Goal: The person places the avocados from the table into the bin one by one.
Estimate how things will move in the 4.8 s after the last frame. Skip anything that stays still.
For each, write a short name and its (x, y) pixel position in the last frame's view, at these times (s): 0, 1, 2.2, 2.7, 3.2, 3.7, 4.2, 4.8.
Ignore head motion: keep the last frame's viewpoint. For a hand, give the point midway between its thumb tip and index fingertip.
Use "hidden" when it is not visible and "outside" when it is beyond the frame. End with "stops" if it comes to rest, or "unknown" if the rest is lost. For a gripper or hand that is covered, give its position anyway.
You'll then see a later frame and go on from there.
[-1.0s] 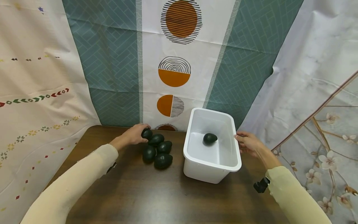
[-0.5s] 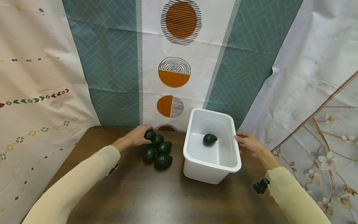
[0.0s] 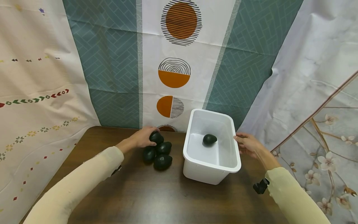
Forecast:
dark green avocado: (154, 137) (166, 140) (175, 139) (175, 136) (176, 133) (176, 132) (179, 131) (183, 131)
left hand: (156, 138) (168, 142) (177, 140) (178, 137) (178, 135) (179, 134) (182, 133) (185, 132)

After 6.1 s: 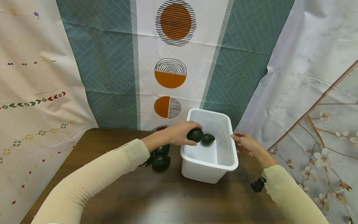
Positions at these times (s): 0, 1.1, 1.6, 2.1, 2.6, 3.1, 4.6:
dark green avocado: (195, 135) (200, 138) (201, 132) (197, 128) (197, 128) (197, 129) hidden
left hand: (198, 138) (203, 140) (204, 132) (199, 124) (198, 125) (198, 125) (191, 123)

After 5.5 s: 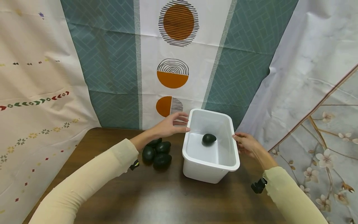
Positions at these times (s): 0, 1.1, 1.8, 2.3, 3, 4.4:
left hand: (187, 123) (170, 125) (163, 132) (159, 132) (157, 137) (158, 139)

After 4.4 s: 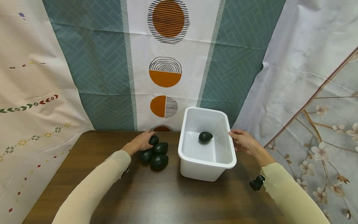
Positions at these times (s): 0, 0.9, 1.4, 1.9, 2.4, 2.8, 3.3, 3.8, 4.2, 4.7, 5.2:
dark green avocado: (153, 141) (151, 141) (147, 139) (148, 137) (154, 137) (158, 138) (161, 138) (163, 141) (166, 142) (168, 141) (168, 139)
left hand: (153, 140) (151, 141) (148, 140) (149, 137) (155, 137) (159, 138) (162, 139) (164, 141) (167, 142) (169, 141) (170, 139)

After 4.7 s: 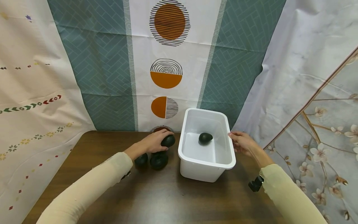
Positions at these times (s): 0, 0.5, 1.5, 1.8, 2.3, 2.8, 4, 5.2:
dark green avocado: (168, 141) (168, 139) (169, 134) (170, 133) (168, 133) (171, 130) (177, 129) (194, 135)
left hand: (169, 142) (170, 139) (172, 135) (172, 133) (171, 134) (173, 131) (179, 130) (196, 136)

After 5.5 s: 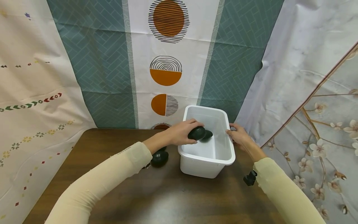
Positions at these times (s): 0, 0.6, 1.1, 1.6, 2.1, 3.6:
dark green avocado: (196, 133) (200, 131) (202, 130) (202, 126) (200, 125) (197, 127)
left hand: (200, 135) (203, 133) (205, 131) (204, 125) (201, 122) (199, 123)

